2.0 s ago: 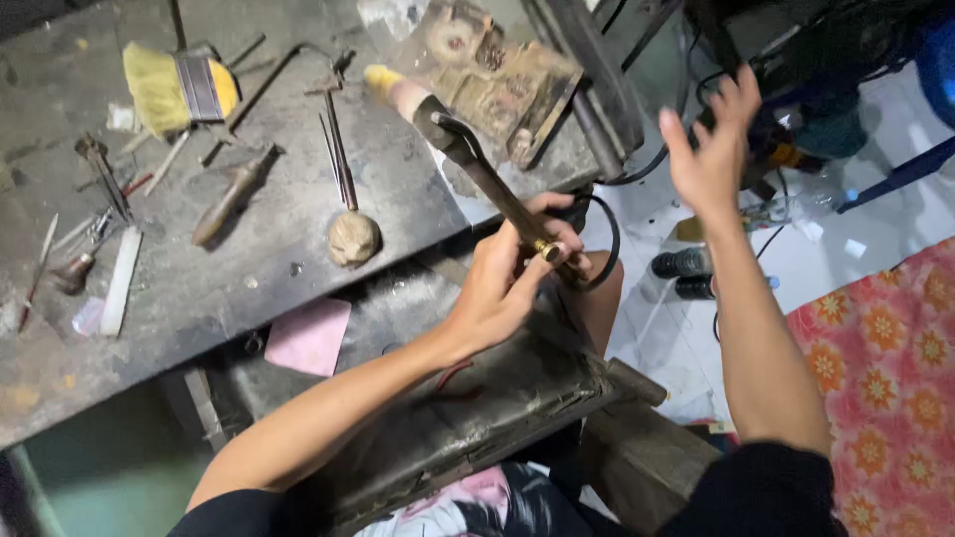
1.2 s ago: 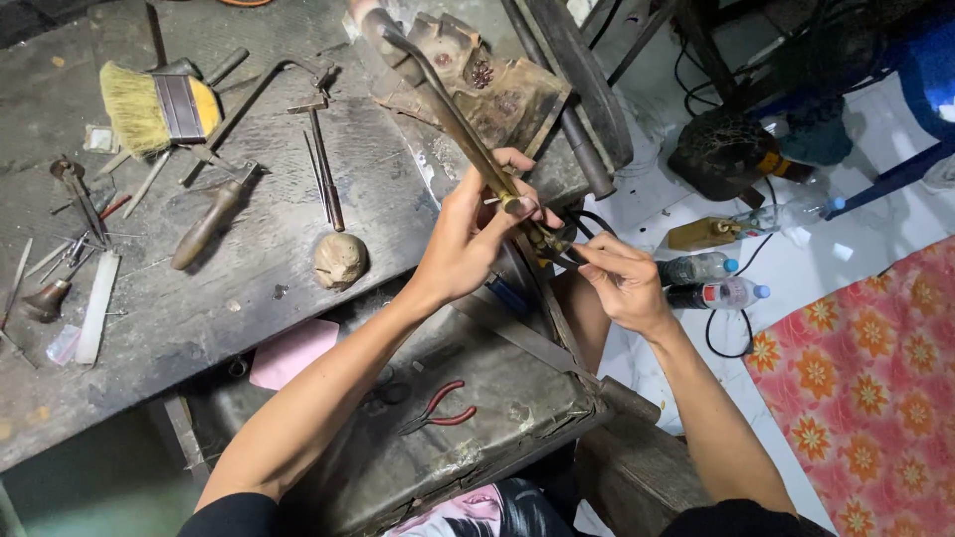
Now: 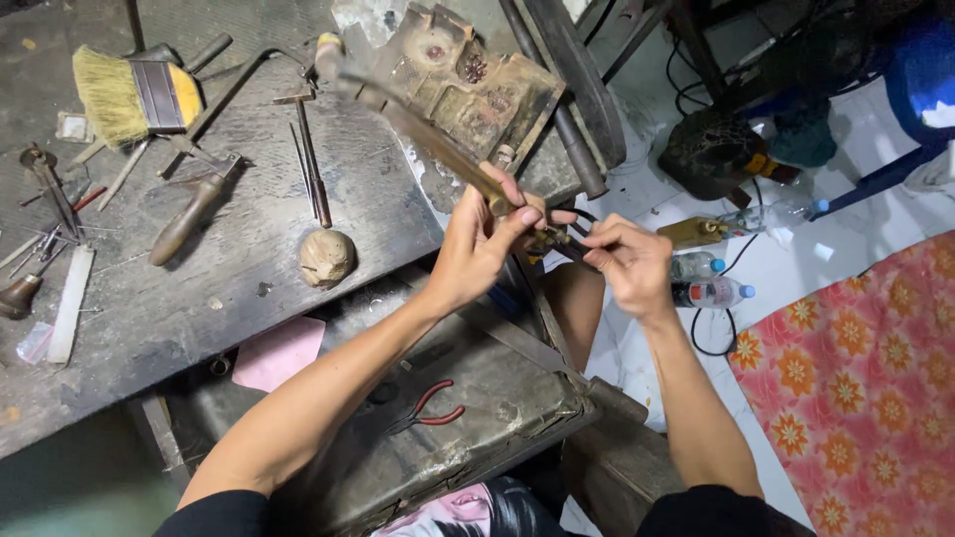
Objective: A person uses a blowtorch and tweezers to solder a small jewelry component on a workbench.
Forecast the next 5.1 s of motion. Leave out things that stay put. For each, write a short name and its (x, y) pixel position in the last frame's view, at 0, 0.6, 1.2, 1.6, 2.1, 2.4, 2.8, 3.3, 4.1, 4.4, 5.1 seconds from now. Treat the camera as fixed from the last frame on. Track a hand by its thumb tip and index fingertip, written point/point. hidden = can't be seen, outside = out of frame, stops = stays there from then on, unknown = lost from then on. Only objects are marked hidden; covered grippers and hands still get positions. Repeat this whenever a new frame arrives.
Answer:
brass blowtorch: (455, 158) (483, 129) (546, 121) (571, 122) (627, 181) (622, 181) (609, 163) (601, 189) (644, 207) (641, 208) (629, 214)
blue lighter: (506, 297) (506, 297) (506, 297) (506, 297) (506, 297) (506, 297) (586, 308) (714, 325) (629, 114) (628, 109) (540, 295)
left hand: (542, 210)/(533, 200) (568, 199)/(554, 163) (593, 216)/(603, 203) (588, 218)/(591, 226) (601, 272)/(598, 281) (591, 273)/(600, 288) (588, 255)/(609, 269) (588, 287)/(565, 229) (605, 313)/(615, 276) (603, 311)/(605, 281) (603, 318)/(607, 290)
right hand: (580, 246)/(583, 246) (586, 244)/(591, 238) (587, 262)/(595, 266) (583, 406)/(595, 386) (513, 383)/(530, 361) (498, 381)/(513, 365) (520, 391)/(516, 376) (693, 305)/(690, 289) (617, 118)/(617, 116) (615, 109)/(607, 112) (553, 284)/(543, 263)

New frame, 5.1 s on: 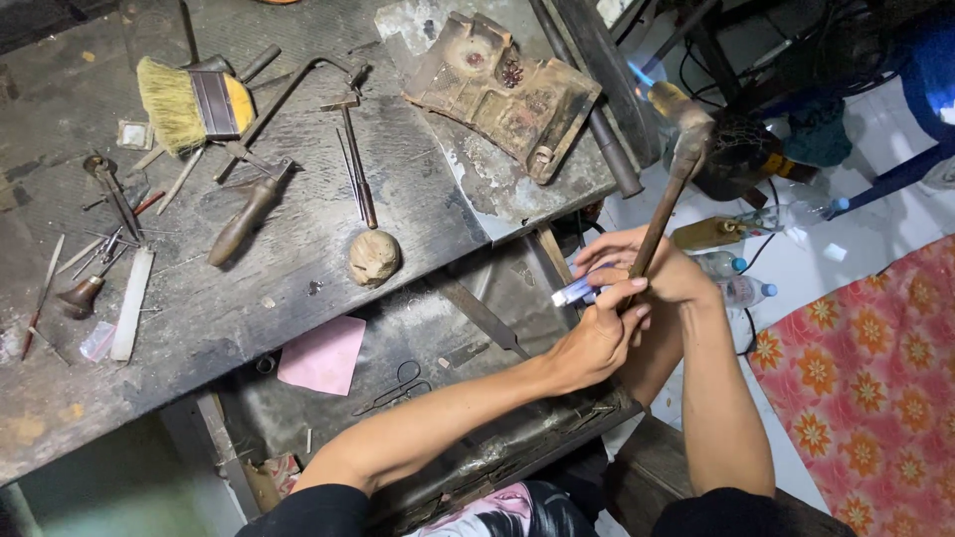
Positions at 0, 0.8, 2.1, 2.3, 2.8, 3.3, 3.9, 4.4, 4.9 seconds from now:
brass blowtorch: (664, 212) (663, 215) (672, 226) (670, 226) (634, 211) (605, 203) stops
blue lighter: (575, 292) (511, 326) stops
brown clay soldering tile: (507, 95) (507, 95) (505, 91) (501, 79) stops
left hand: (639, 314)/(644, 286) (634, 313)/(643, 280) (445, 121)/outside (443, 115)/(439, 9) (442, 116)/(409, 45) (412, 290)/(484, 265) (448, 360)/(459, 353) (435, 344)/(450, 330) (439, 340)/(440, 330)
right hand: (588, 282)/(577, 261) (625, 298)/(629, 282) (677, 296)/(686, 285) (673, 293)/(684, 282) (650, 271)/(661, 259) (624, 271)/(633, 261) stops

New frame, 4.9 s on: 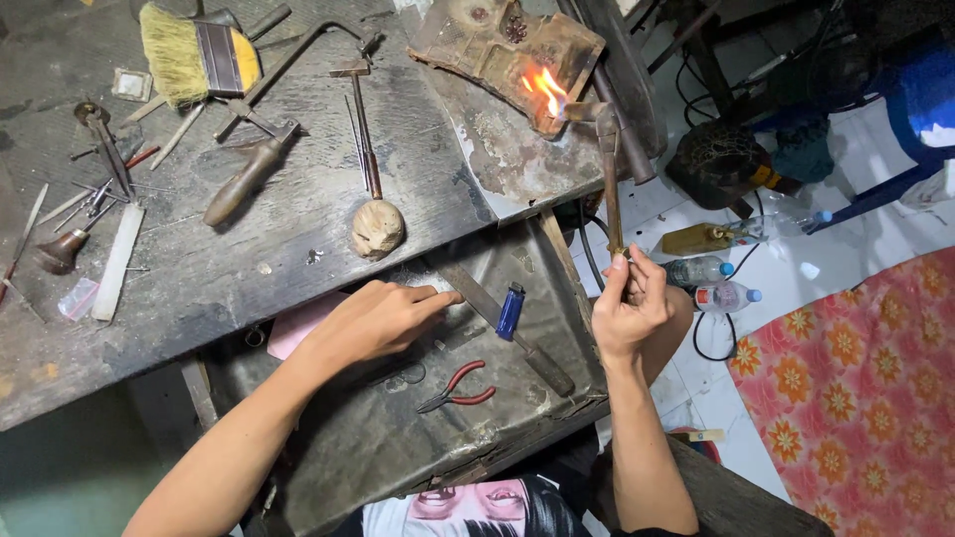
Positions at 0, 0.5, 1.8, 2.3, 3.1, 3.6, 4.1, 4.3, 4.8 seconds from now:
left hand: (439, 318)/(440, 309) (428, 319)/(438, 308) (434, 317)/(434, 314) (434, 317)/(433, 315) (427, 317)/(434, 311) (424, 319)/(435, 310) (409, 325)/(437, 307) (410, 321)/(435, 308) (415, 319)/(434, 308)

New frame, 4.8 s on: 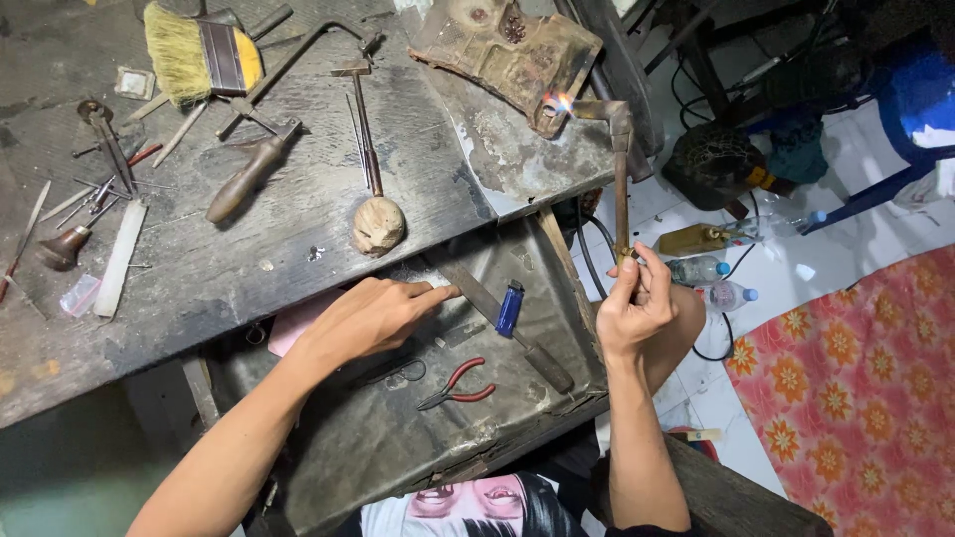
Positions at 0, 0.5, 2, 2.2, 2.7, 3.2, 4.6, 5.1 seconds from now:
left hand: (416, 315)/(435, 304) (411, 316)/(446, 291) (393, 324)/(452, 272) (406, 330)/(456, 274) (395, 327)/(466, 279) (429, 331)/(464, 278) (440, 317)/(449, 304) (434, 325)/(445, 313)

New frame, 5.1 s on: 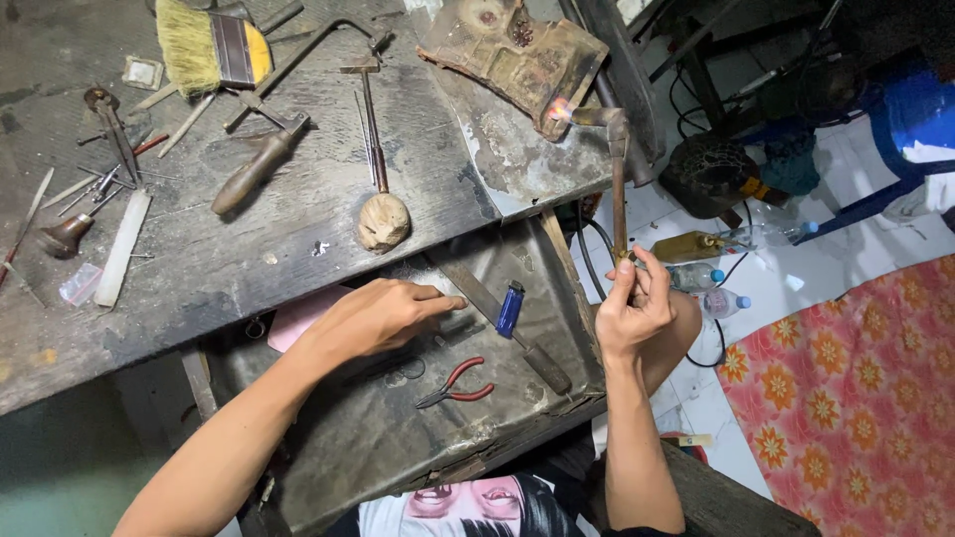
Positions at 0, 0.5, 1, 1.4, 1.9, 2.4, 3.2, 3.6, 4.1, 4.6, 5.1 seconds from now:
left hand: (435, 323)/(447, 311) (433, 323)/(445, 309) (412, 326)/(453, 306) (428, 324)/(465, 307) (415, 331)/(466, 305) (414, 319)/(467, 295) (414, 322)/(466, 291) (406, 324)/(465, 293) (411, 322)/(465, 291) (415, 322)/(466, 289) (426, 322)/(450, 310)

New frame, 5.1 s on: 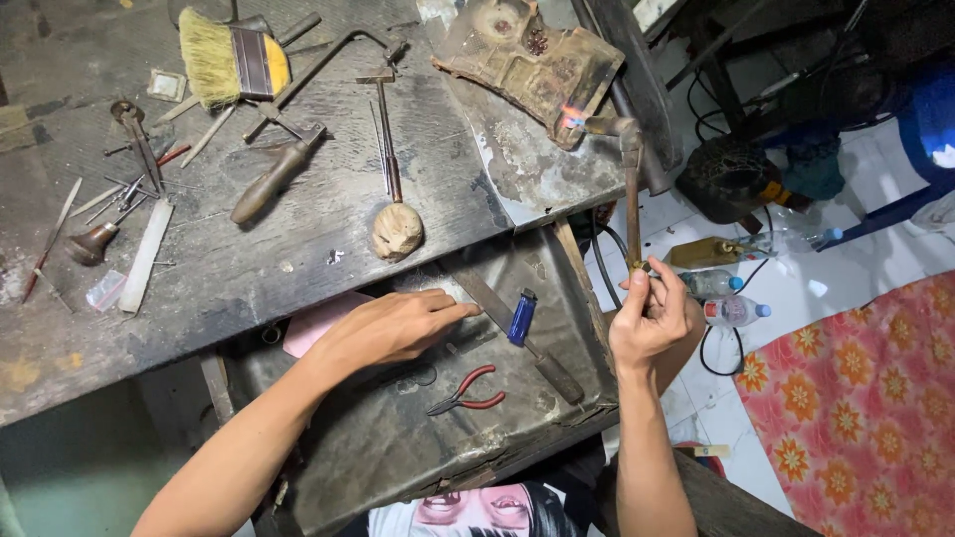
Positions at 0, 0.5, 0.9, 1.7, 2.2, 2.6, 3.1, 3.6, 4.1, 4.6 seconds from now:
left hand: (439, 330)/(463, 318) (427, 329)/(450, 314) (423, 325)/(455, 311) (411, 321)/(449, 304) (412, 323)/(450, 305) (415, 320)/(452, 305) (415, 320)/(449, 308) (418, 320)/(449, 311) stops

